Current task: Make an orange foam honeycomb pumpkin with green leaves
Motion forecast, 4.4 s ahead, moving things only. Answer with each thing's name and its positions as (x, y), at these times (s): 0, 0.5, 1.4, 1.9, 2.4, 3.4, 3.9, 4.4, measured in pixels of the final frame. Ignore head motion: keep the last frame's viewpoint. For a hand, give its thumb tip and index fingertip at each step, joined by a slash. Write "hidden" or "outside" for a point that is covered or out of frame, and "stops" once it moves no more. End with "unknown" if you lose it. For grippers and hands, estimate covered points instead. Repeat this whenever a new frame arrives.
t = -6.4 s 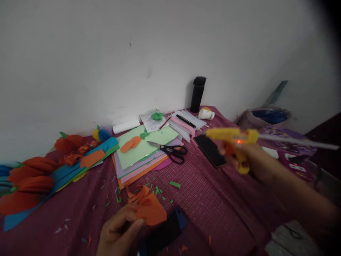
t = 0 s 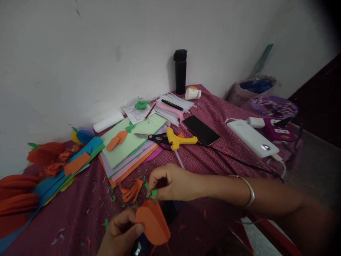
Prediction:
yellow hot glue gun: (176, 139) (176, 139) (176, 139) (176, 139) (173, 139) (169, 165) (167, 184) (172, 194)
orange foam honeycomb pumpkin: (153, 223) (154, 223) (152, 213) (142, 212) (133, 210) (128, 204) (124, 211) (121, 217)
green foam stem with leaf: (154, 193) (153, 195) (146, 193) (135, 190) (125, 188) (121, 183) (112, 191) (108, 203)
right hand: (149, 200)/(152, 197) (148, 200)/(152, 198) (148, 190)/(145, 190) (147, 191)/(146, 194) (176, 146)/(167, 136) (171, 172)/(168, 181) (165, 207)/(169, 199) (168, 221)/(170, 201)

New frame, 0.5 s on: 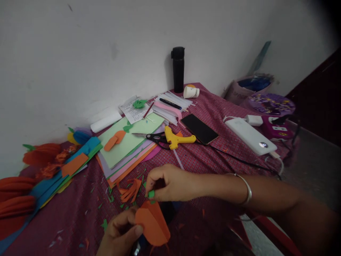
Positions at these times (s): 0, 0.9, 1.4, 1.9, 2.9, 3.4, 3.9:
yellow hot glue gun: (174, 139) (174, 139) (174, 139) (172, 138) (167, 165) (165, 184) (170, 194)
orange foam honeycomb pumpkin: (153, 223) (150, 213) (141, 212) (131, 211) (126, 205) (122, 212) (119, 218)
green foam stem with leaf: (151, 195) (145, 193) (134, 190) (123, 188) (119, 183) (110, 192) (106, 204)
right hand: (146, 201)/(150, 198) (145, 191)/(143, 190) (145, 191)/(144, 194) (174, 146)/(165, 136) (169, 173)/(166, 181) (162, 208)/(167, 200) (166, 222)/(168, 201)

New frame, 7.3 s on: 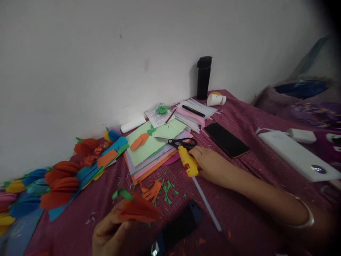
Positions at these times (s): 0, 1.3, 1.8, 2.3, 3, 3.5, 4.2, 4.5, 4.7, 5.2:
orange foam honeycomb pumpkin: hidden (154, 205) (173, 201) (184, 195) (175, 209) (177, 211) (177, 214) (177, 221) (167, 220) (167, 222)
green foam stem with leaf: hidden (151, 193) hidden hidden (163, 186) (165, 186) (167, 185) (165, 192) (163, 197) (158, 227)
right hand: (194, 166)/(189, 160) (160, 204)/(164, 207) (172, 194)/(170, 196) (180, 195)/(179, 194) (175, 209)/(168, 199) (173, 211)/(167, 202) (177, 209)/(173, 203) (175, 218)/(171, 210) (169, 216)/(174, 213) (172, 222)/(172, 227)

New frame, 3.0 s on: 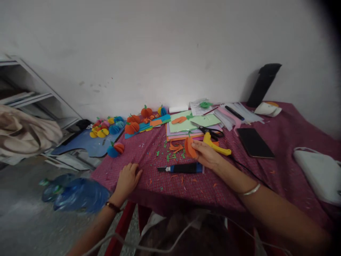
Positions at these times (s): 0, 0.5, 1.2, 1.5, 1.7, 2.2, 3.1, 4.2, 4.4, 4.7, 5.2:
orange foam honeycomb pumpkin: (191, 148) (192, 151) (192, 149) (190, 152) (185, 149) (184, 152) (178, 149) (174, 144) stops
green foam stem with leaf: (190, 134) (191, 136) (191, 136) (189, 139) (187, 140) (179, 151) (164, 145) (160, 149) (159, 149) (158, 148) (163, 145)
right hand: (191, 146)/(189, 144) (189, 148)/(187, 146) (193, 144)/(190, 147) (190, 147)/(188, 150) (187, 147)/(190, 150) (188, 149)/(187, 151) (190, 148)/(190, 134) (189, 152)/(180, 141) (189, 152)/(179, 142) (187, 154)/(178, 146) (187, 157)/(178, 150)

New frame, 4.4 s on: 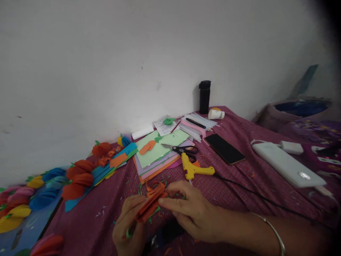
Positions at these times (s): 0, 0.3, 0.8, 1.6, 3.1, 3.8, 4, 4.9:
orange foam honeycomb pumpkin: (151, 203) (151, 209) (153, 205) (157, 195) (159, 197) (162, 200) (162, 201) (157, 204)
green foam stem with leaf: (129, 233) (127, 231) (134, 213) (143, 195) (147, 197) (148, 197) (148, 197) (141, 206)
left hand: (144, 211)/(148, 206) (145, 213)/(148, 207) (151, 207)/(154, 203) (154, 201)/(159, 200) (159, 206)/(162, 201) (158, 208)/(160, 218) (157, 209)/(162, 216) (155, 210)/(159, 201)
right hand: (177, 209)/(159, 203) (176, 213)/(159, 209) (178, 214)/(161, 214) (175, 205)/(160, 202) (168, 202)/(166, 204) (167, 206)/(166, 203) (166, 210)/(162, 197) (169, 217)/(162, 210)

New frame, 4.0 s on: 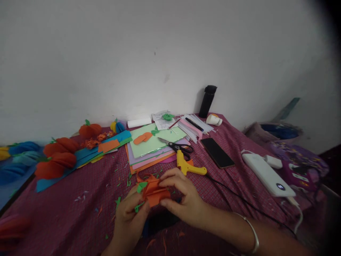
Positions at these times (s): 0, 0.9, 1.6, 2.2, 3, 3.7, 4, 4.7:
orange foam honeycomb pumpkin: (156, 192) (151, 195) (152, 193) (153, 192) (152, 193) (149, 192) stops
green foam stem with leaf: (142, 187) (134, 194) (132, 202) (136, 193) (142, 202) (137, 190) (130, 185) (125, 203)
left hand: (148, 200)/(153, 207) (147, 200)/(153, 191) (143, 201)/(148, 196) (146, 199)/(150, 195) (143, 197)/(151, 193) (150, 199)/(153, 188) (147, 196)/(150, 187) (139, 200)/(144, 196)
right hand: (161, 201)/(159, 188) (163, 209)/(158, 201) (167, 209)/(159, 195) (166, 208)/(155, 194) (166, 204)/(152, 190) (162, 208)/(150, 205) (165, 205)/(152, 199) (192, 173)/(183, 159)

